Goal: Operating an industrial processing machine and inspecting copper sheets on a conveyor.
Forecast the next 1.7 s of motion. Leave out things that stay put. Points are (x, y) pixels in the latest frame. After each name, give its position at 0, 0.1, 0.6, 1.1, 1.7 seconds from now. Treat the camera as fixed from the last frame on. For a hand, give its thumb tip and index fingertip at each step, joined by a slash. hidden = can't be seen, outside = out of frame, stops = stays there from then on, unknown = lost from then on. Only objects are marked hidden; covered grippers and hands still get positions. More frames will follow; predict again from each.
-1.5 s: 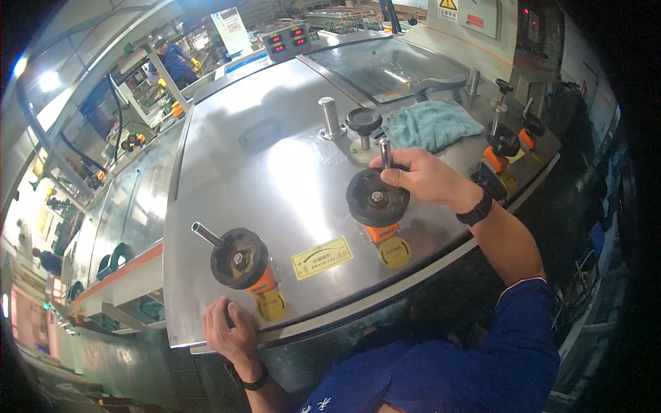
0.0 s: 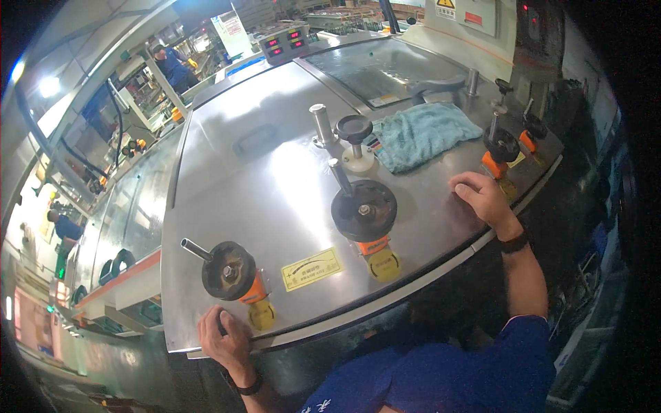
right hand: (459, 188)/(453, 183) (457, 187)/(451, 183) (444, 190)/(438, 179) (456, 181)/(452, 181) (465, 180)/(459, 181)

